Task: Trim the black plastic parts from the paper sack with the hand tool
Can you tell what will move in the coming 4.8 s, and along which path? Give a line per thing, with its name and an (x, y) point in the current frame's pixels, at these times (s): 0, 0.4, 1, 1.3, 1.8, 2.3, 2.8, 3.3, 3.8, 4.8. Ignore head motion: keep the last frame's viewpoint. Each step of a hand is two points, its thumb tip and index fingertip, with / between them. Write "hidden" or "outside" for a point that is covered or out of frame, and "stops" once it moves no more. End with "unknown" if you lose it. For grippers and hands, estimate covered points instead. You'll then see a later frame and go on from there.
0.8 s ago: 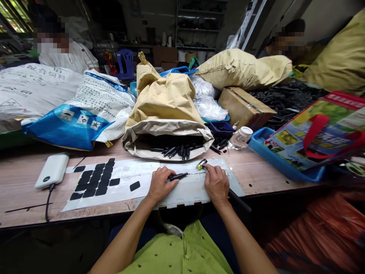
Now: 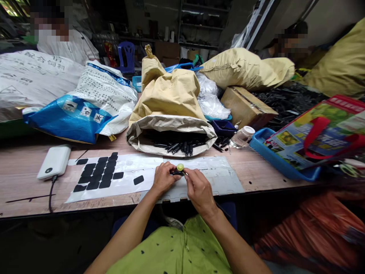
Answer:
small hammer with yellow head: (184, 173) (188, 174) (209, 165) (209, 165) (209, 164) (209, 164) (209, 164) (209, 164) (198, 167) (204, 168)
black plastic pen-shaped part: (176, 172) (177, 173) (179, 173) (179, 173) (186, 215) hidden hidden hidden hidden hidden
black plastic pen-shaped part: hidden hidden hidden hidden hidden hidden (157, 148) (179, 171) stops
left hand: (179, 175)/(178, 172) (179, 176)/(178, 172) (178, 175)/(179, 172) (178, 175)/(179, 172) (184, 216)/(186, 213) (183, 169)/(185, 169) (158, 149)/(156, 148) (179, 174)/(179, 170) stops
right hand: (189, 176)/(183, 169) (194, 175)/(188, 169) (212, 169)/(209, 163) (211, 168)/(208, 162) (211, 167)/(209, 162) (211, 168)/(209, 162) (211, 167)/(209, 162) (211, 168)/(209, 162) (202, 169)/(197, 163) (207, 171)/(202, 164)

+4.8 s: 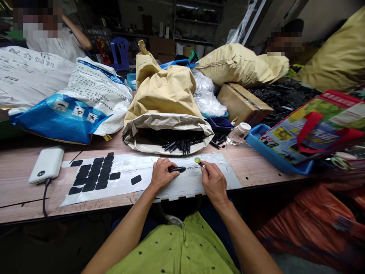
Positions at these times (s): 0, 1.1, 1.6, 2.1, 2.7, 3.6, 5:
small hammer with yellow head: (201, 165) (205, 162) (206, 162) (190, 170) (194, 166) (198, 170) (203, 165)
right hand: (204, 168)/(200, 162) (208, 165)/(205, 159) (207, 165)/(203, 159) (193, 171)/(188, 165) (196, 171)/(190, 162) (200, 172)/(195, 166) (206, 169)/(201, 162)

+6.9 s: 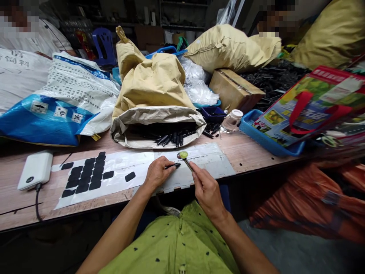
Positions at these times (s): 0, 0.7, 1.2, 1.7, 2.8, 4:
small hammer with yellow head: (188, 164) (187, 169) (201, 165) (201, 166) (200, 167) (181, 170)
left hand: (174, 167)/(176, 164) (174, 167)/(176, 165) (173, 164)/(174, 164) (172, 163)/(174, 164) (170, 157)/(169, 164) (173, 167)/(173, 163)
right hand: (194, 176)/(188, 163) (194, 177)/(188, 165) (204, 173)/(200, 163) (204, 173)/(201, 164) (203, 174)/(200, 166) (188, 178)/(181, 167)

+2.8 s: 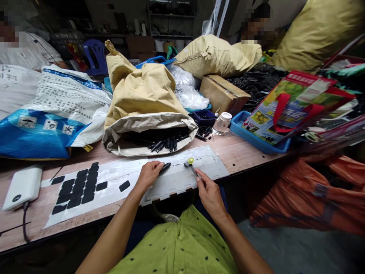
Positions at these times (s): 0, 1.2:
small hammer with yellow head: (194, 170) (175, 175)
left hand: (164, 162)/(164, 169) (168, 172)/(168, 169)
right hand: (197, 177)/(194, 169) (182, 183)/(175, 172)

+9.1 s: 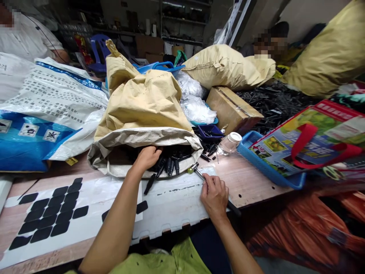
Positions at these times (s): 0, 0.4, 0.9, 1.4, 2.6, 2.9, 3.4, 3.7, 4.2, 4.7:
small hammer with yellow head: (200, 174) (201, 175) (191, 200) (175, 212) (200, 184) stops
black plastic pen-shaped part: (150, 183) (149, 187) (166, 198) (163, 199) (165, 198) (175, 248) hidden hidden hidden hidden
black plastic pen-shaped part: hidden hidden hidden hidden hidden hidden hidden hidden (143, 174) (165, 196)
right hand: (206, 182)/(203, 173) (206, 181)/(205, 174) (200, 210)/(196, 199) (185, 225)/(176, 209) (207, 192)/(203, 183) stops

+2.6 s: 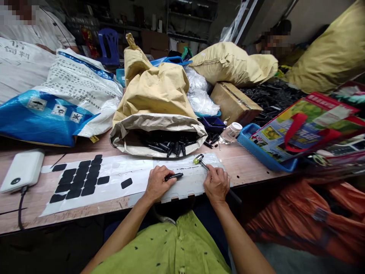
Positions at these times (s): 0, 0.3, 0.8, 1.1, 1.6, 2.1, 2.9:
small hammer with yellow head: (204, 166) (204, 166) (205, 166) (204, 166) (205, 166) (206, 165) (188, 172)
black plastic pen-shaped part: (173, 177) (184, 209) hidden hidden hidden hidden hidden
black plastic pen-shaped part: hidden hidden hidden hidden (156, 154) (174, 174) (174, 173)
left hand: (175, 178)/(175, 175) (184, 211)/(185, 210) (181, 224)/(180, 215) (171, 162)/(172, 162) (159, 157)/(156, 155) (175, 175)/(174, 171) (176, 176)/(174, 172)
right hand: (211, 172)/(207, 165) (211, 172)/(208, 165) (211, 173)/(208, 165) (210, 172)/(208, 165) (210, 172)/(208, 165) (210, 171)/(208, 165) (197, 183)/(190, 172)

